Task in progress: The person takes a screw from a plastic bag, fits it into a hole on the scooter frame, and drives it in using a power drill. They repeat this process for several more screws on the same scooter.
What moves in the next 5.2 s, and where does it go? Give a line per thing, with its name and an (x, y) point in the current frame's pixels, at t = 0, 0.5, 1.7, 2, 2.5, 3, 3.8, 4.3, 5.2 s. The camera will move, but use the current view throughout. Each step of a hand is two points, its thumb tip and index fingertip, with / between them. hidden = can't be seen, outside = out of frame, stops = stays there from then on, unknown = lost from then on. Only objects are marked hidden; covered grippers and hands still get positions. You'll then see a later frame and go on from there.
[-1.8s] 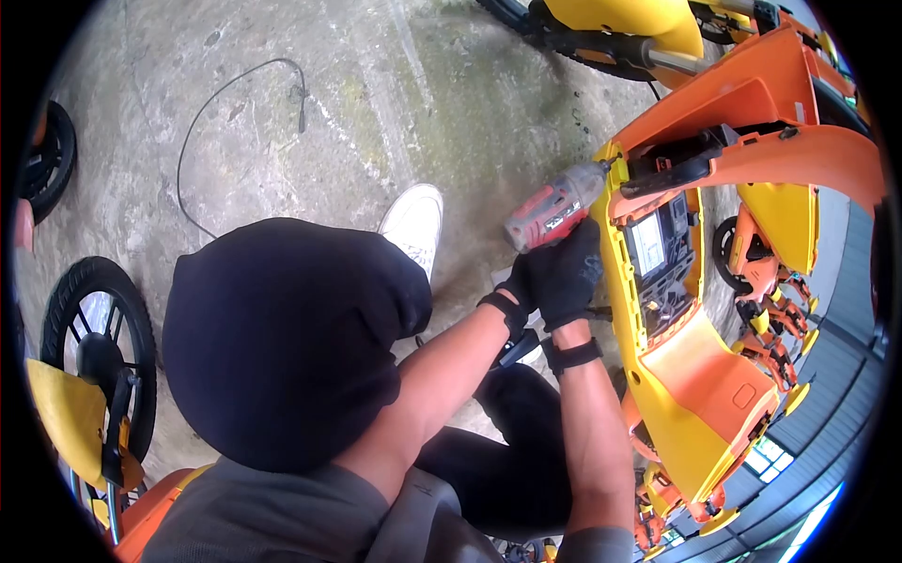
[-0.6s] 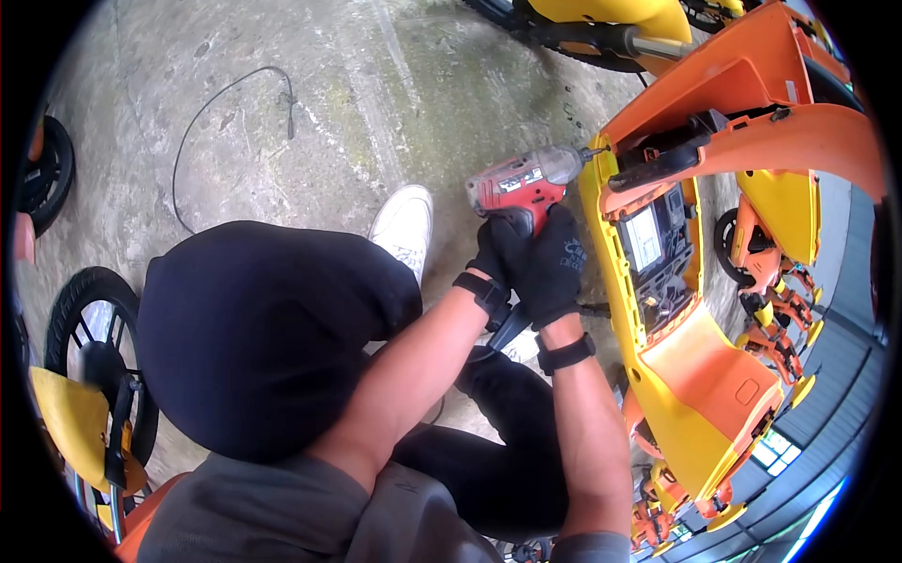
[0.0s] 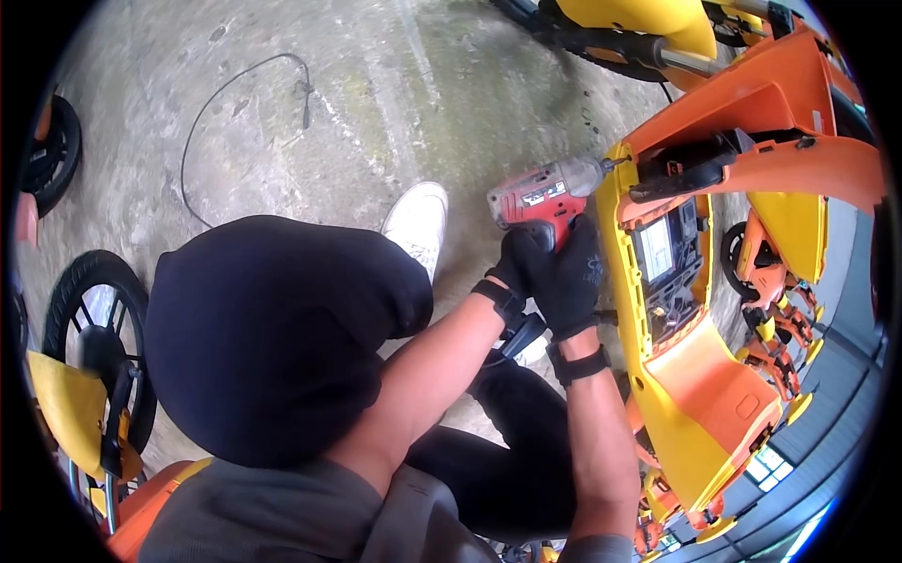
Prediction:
red and grey power drill: (544, 196) (542, 198) (538, 222) (603, 325) (743, 418) (719, 413) (671, 439) (670, 448) (649, 458)
left hand: (553, 233)/(550, 245) (541, 230)/(541, 240) (539, 221)/(558, 216) (581, 174)/(580, 182) (603, 280)/(613, 281) (650, 309)/(649, 312) (680, 361)/(680, 357) (683, 375)/(673, 373) (589, 317)/(575, 317)

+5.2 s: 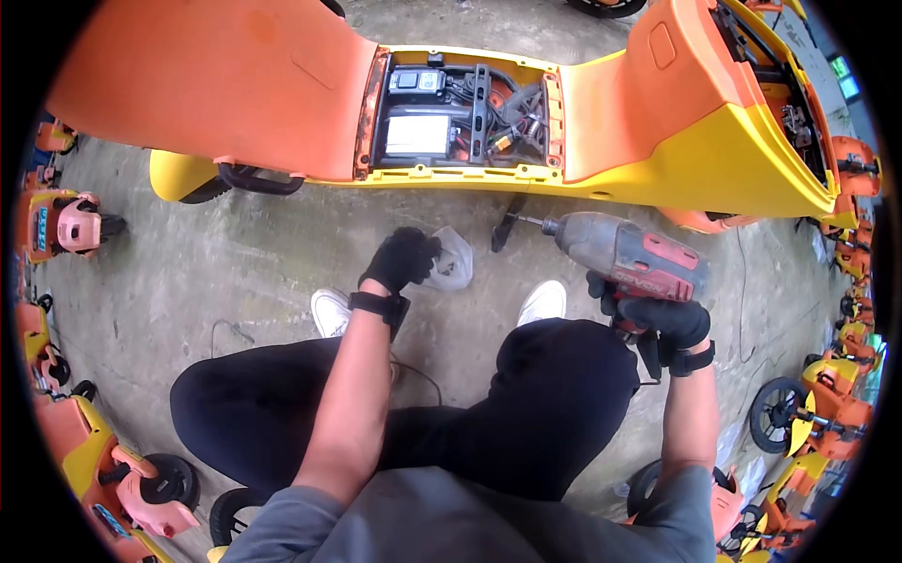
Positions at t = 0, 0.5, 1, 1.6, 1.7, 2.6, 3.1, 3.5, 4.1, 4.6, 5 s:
red and grey power drill: (634, 259) (583, 238) (570, 238) (553, 252) (556, 254) (575, 250) (580, 229) (571, 212) (558, 226) (566, 215) (556, 201)
translucent plastic screw bag: (448, 260) (450, 261) (447, 265) (460, 265) (457, 269) (446, 246) (471, 247) (487, 237) (468, 251) (477, 248) (483, 239)
left hand: (439, 238)/(437, 250) (440, 246)/(427, 242) (440, 252)/(430, 259) (462, 253)/(468, 258) (459, 259)/(461, 264) (455, 261)/(457, 245) (470, 275)/(469, 242) (491, 266)/(495, 231) (517, 250)/(502, 204) (509, 257)/(489, 208) (503, 253)/(492, 216)
right hand: (626, 308)/(610, 263) (587, 273)/(570, 240) (573, 267)/(559, 244) (553, 281)/(541, 249) (553, 284)/(542, 254) (569, 277)/(553, 253) (576, 261)/(554, 221) (562, 240)/(541, 201) (549, 272)/(528, 230) (547, 266)/(529, 232) (542, 243)/(510, 212)

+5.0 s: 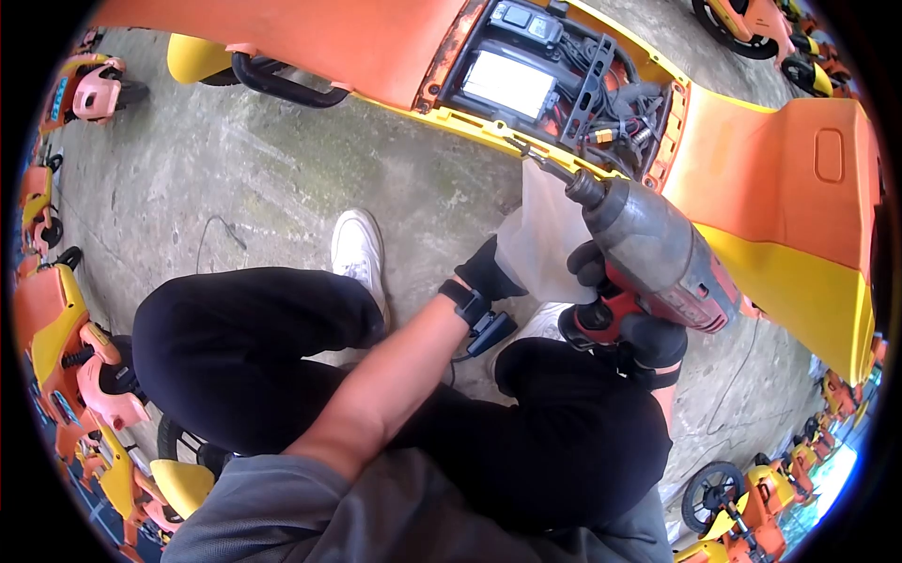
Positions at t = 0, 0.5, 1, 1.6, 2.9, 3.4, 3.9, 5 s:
red and grey power drill: (660, 258) (723, 265) (673, 301) (685, 336) (680, 380) (633, 380) (618, 391) (618, 391)
translucent plastic screw bag: (544, 239) (607, 231) (619, 267) (621, 322) (646, 296) (646, 296) (646, 296) (652, 293)
metal screwdriver bit: hidden (493, 242) (478, 235) (490, 238) (537, 254) (522, 254) (525, 262) (540, 267)
left hand: (560, 265)/(562, 214) (489, 217)/(509, 225) (470, 215)/(493, 220) (482, 218)/(509, 221) (527, 237)/(546, 236) (513, 221)/(545, 235) (523, 241)/(548, 244) (540, 242)/(560, 251)
right hand: (636, 319)/(605, 246) (692, 305)/(681, 251) (676, 349)/(677, 270) (670, 355)/(670, 323) (642, 390)/(634, 360) (610, 386)/(598, 370) (587, 395)/(577, 382) (645, 297)/(665, 289)

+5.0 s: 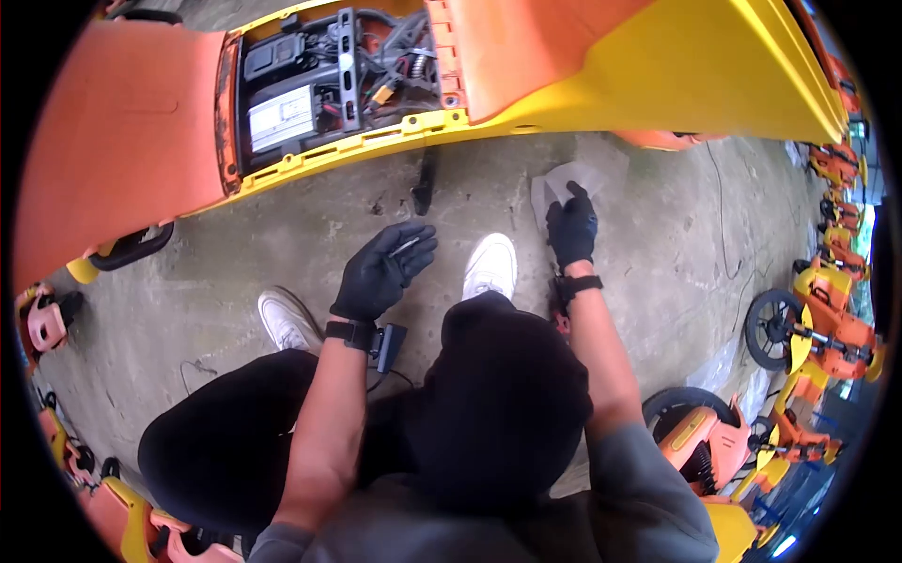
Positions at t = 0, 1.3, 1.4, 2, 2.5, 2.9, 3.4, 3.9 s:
translucent plastic screw bag: (561, 191) (363, 224) (325, 216) (335, 227) (338, 223) (303, 227) stops
left hand: (389, 226)/(418, 219) (330, 214)/(325, 215) (301, 214)/(299, 220) (308, 230)/(307, 227) (308, 227)/(305, 226) (273, 227)/(276, 228) (282, 227)/(283, 230) (287, 223)/(287, 226)
right hand: (555, 201)/(571, 180) (415, 193)/(407, 192) (443, 185)/(442, 185) (424, 221)/(421, 216) (363, 209)/(360, 197) (371, 216)/(367, 204) (367, 205)/(368, 203) (347, 201)/(343, 192)

